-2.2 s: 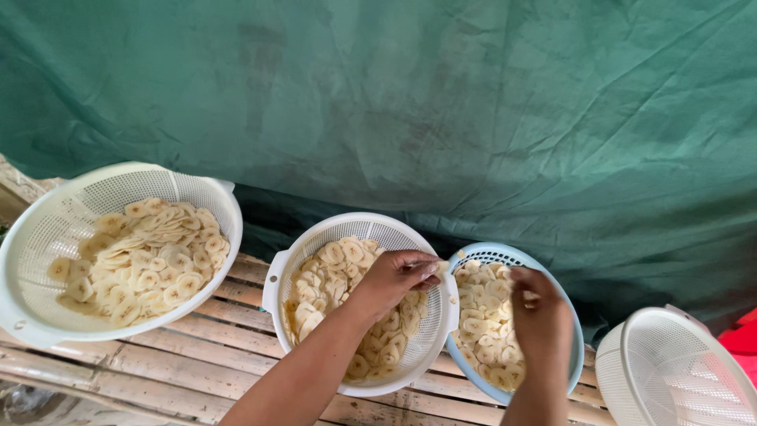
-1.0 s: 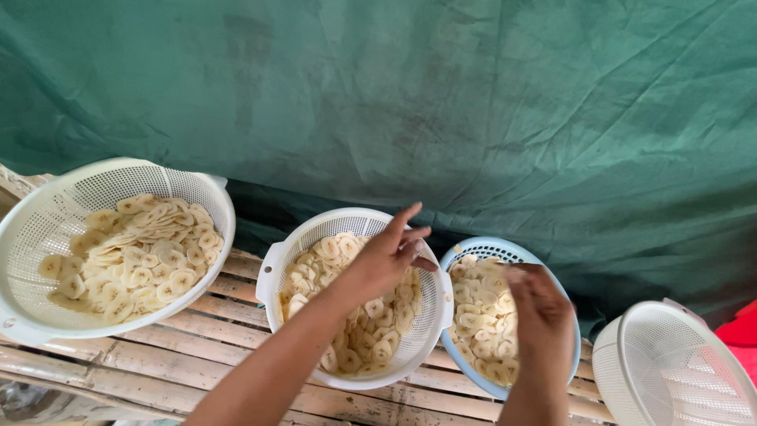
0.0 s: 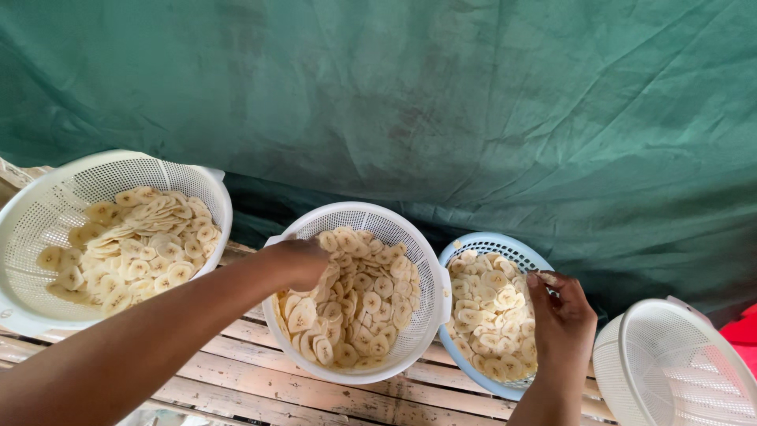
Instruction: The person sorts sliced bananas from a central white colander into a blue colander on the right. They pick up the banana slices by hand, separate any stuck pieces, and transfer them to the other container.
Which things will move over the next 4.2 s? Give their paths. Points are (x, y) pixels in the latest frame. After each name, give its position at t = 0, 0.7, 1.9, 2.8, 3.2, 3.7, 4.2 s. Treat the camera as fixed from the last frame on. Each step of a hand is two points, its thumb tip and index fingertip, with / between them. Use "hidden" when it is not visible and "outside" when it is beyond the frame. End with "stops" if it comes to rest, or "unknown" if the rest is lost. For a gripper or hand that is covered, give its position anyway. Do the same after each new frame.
clump of banana slices: (322, 279) (317, 292) (418, 243) (430, 262) (432, 260) (425, 258) (425, 259)
left hand: (311, 273)/(316, 261) (304, 304)/(320, 285) (411, 241)/(423, 233) (424, 254)/(432, 252) (427, 250)/(435, 251) (426, 249)/(432, 253) (422, 243)/(434, 255)
right hand: (531, 277)/(535, 275) (513, 281)/(516, 276) (541, 265)/(547, 265) (472, 263)/(474, 245) (462, 262)/(465, 245) (535, 280)/(540, 262) (489, 258)/(493, 245)

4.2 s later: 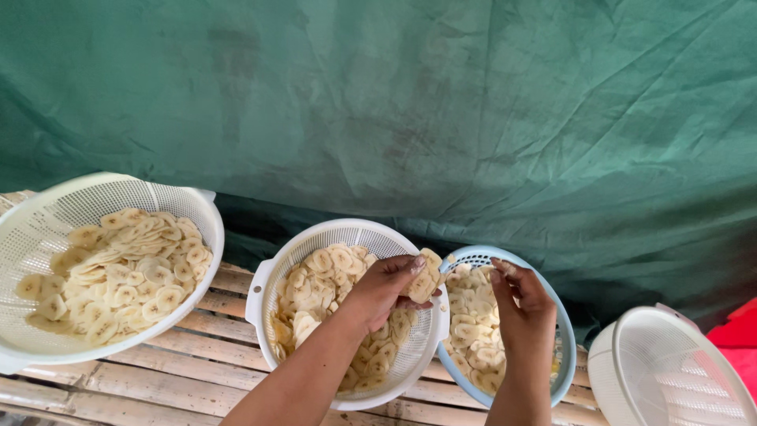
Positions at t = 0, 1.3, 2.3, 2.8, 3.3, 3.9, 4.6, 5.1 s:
clump of banana slices: (425, 276) (423, 263) (425, 259) (423, 261) (432, 269) stops
left hand: (422, 260)/(433, 272) (409, 260)/(425, 249) (413, 262)/(423, 249) (413, 263)/(427, 252) (429, 278)/(437, 262) (433, 280)/(436, 260) (419, 261)/(433, 259) (417, 269)/(432, 258)
right hand: (488, 275)/(491, 262) (502, 279)/(506, 276) (435, 272)/(435, 262) (502, 276)/(502, 277) (453, 285)/(456, 269) (484, 288)/(488, 280) (529, 293)/(532, 285) (437, 279)/(441, 265)

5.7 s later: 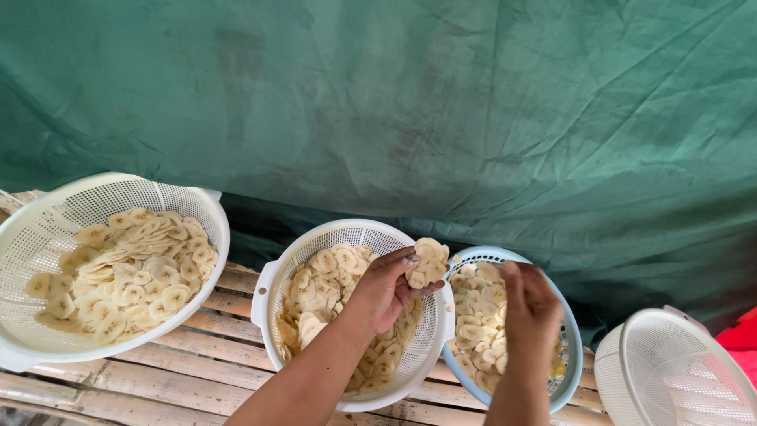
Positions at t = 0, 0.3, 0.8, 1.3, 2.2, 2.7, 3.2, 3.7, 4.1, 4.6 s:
clump of banana slices: (427, 263) (438, 267) (433, 264) (435, 263) (439, 266) (430, 262) (440, 272) (434, 273) (432, 263) (428, 257)
left hand: (411, 259)/(428, 257) (415, 259)/(438, 259) (421, 262)/(435, 259) (429, 273)/(439, 258) (446, 287)/(448, 264) (437, 281)/(441, 258) (441, 284)/(449, 272) (419, 261)/(444, 257) (413, 263)/(431, 239) (412, 258)/(426, 230)
right hand: (501, 271)/(499, 267) (452, 280)/(461, 263) (497, 267)/(495, 262) (448, 286)/(457, 272) (493, 291)/(494, 283) (508, 290)/(512, 280) (478, 282)/(484, 264) (536, 279)/(543, 271) (471, 290)/(476, 276) (494, 290)/(500, 284)

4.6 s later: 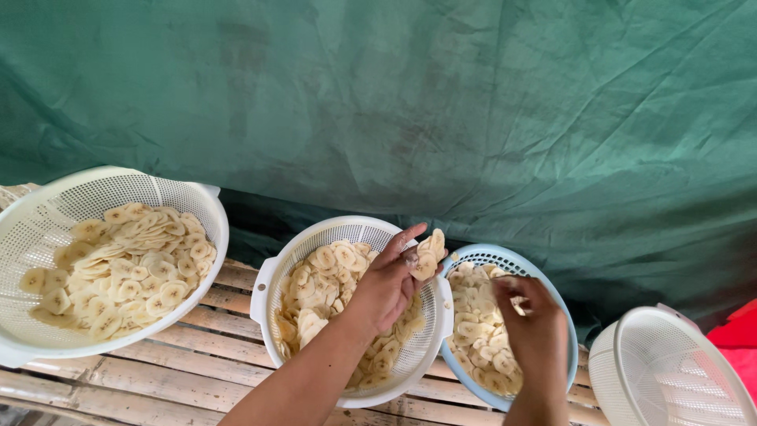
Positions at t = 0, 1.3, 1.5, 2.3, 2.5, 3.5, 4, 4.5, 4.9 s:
clump of banana slices: (428, 256) (443, 263) (444, 261) (439, 278) (437, 278) (429, 253) (428, 256) (429, 254) (439, 261)
left hand: (413, 257)/(426, 229) (418, 264)/(435, 235) (424, 271)/(434, 234) (433, 272)/(441, 247) (426, 268)/(439, 250) (419, 274)/(422, 228) (414, 262)/(416, 230) (435, 274)/(421, 226) (441, 286)/(432, 228)
right hand: (495, 289)/(501, 283) (437, 295)/(443, 272) (449, 284)/(449, 271) (459, 264)/(466, 248) (466, 264)/(468, 257) (433, 269)/(440, 261) (443, 268)/(449, 261) (478, 270)/(484, 265) (483, 285)/(488, 271)

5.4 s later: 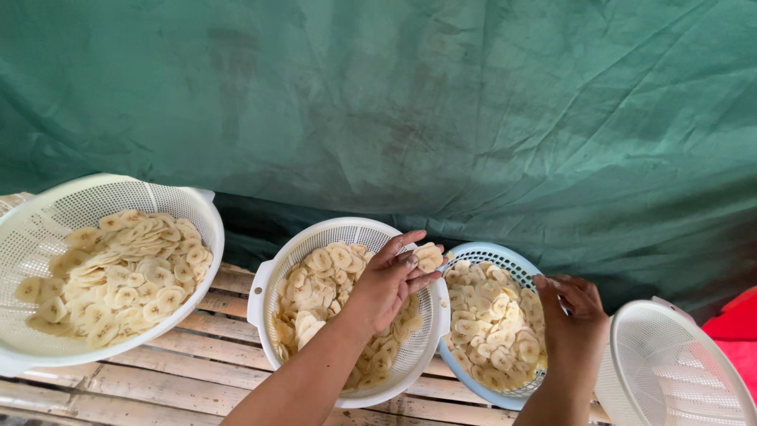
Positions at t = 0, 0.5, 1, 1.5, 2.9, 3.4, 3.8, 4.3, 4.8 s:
clump of banana slices: (428, 257) (432, 261) (431, 259) (437, 276) hidden hidden hidden hidden hidden
left hand: (416, 263)/(426, 234) (418, 262)/(427, 238) (418, 259)/(427, 242) (427, 269)/(440, 263) (346, 290)/(360, 284) (327, 287)/(351, 278) (317, 287)/(349, 283) (320, 300)/(339, 298) (302, 306)/(311, 306)
right hand: (539, 280)/(542, 279) (433, 280)/(444, 269) (516, 306)/(529, 304) (447, 290)/(455, 272) (533, 281)/(536, 276) (528, 288)/(529, 282) (523, 288)/(525, 282) (515, 289)/(516, 283) (509, 293)/(510, 286)

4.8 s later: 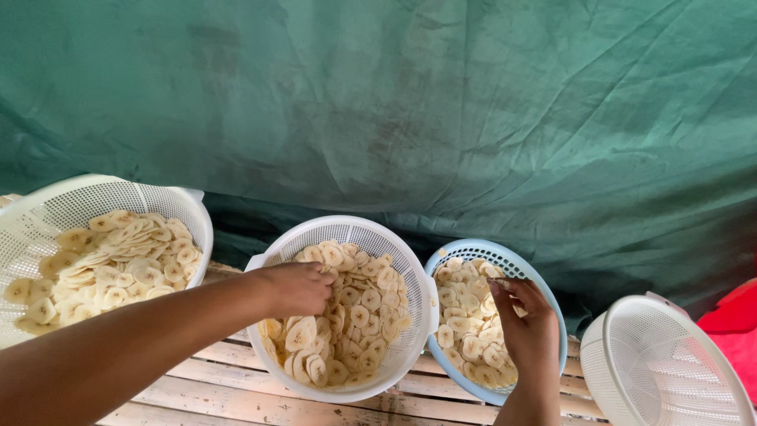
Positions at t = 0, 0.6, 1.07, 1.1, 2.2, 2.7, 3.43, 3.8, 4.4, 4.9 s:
clump of banana slices: (328, 273) (316, 281) (353, 247) (362, 246) (429, 266) (416, 252) (422, 249) (426, 252) (412, 250) (409, 248)
left hand: (290, 308)/(299, 307) (288, 298)/(285, 299) (353, 245)/(353, 233) (360, 242)/(359, 229) (423, 270)/(431, 255) (403, 276)/(424, 232) (403, 286)/(423, 234) (401, 286)/(424, 233) (402, 250)/(408, 238) (397, 252)/(406, 237)
right hand: (494, 289)/(496, 281) (490, 287)/(491, 280) (436, 287)/(436, 275) (430, 287)/(429, 273) (448, 279)/(451, 262) (538, 296)/(548, 285) (417, 276)/(428, 271) (439, 281)/(448, 276) (437, 288)/(450, 266) (420, 270)/(423, 262)

